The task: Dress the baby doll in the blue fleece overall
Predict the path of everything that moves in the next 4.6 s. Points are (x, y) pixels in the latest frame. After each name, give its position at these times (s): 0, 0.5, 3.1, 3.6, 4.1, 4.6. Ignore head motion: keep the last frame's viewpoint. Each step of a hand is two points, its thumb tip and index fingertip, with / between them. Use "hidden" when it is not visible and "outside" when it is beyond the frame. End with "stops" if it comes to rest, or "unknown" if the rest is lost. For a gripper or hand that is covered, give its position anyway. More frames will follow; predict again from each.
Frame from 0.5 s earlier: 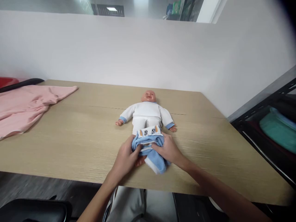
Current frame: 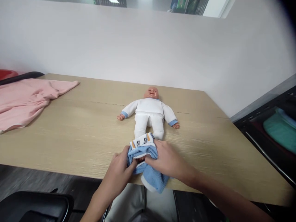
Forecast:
blue fleece overall: (148, 160) (151, 160) (165, 149) (164, 147) (159, 138) (161, 150)
left hand: (137, 156)/(136, 154) (138, 156)/(139, 151) (161, 150)/(162, 149) unknown

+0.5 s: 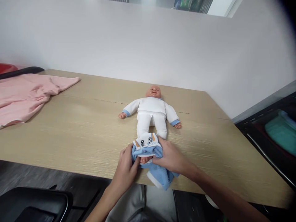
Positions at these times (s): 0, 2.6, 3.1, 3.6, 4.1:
blue fleece overall: (152, 159) (168, 148) (167, 146) (162, 138) (163, 149)
left hand: (139, 154)/(141, 149) (164, 149)/(165, 148) unknown

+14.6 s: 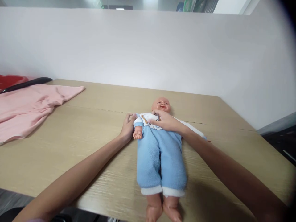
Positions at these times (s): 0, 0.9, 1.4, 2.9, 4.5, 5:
left hand: (137, 113)/(136, 118) (147, 107)/(147, 108) (154, 112)/(150, 114) (185, 123)/(184, 122) (180, 118)/(175, 117) (174, 114)/(172, 110)
right hand: (147, 121)/(151, 120) (155, 119)/(160, 116) (166, 122)/(168, 124) (202, 127)/(204, 119) unknown

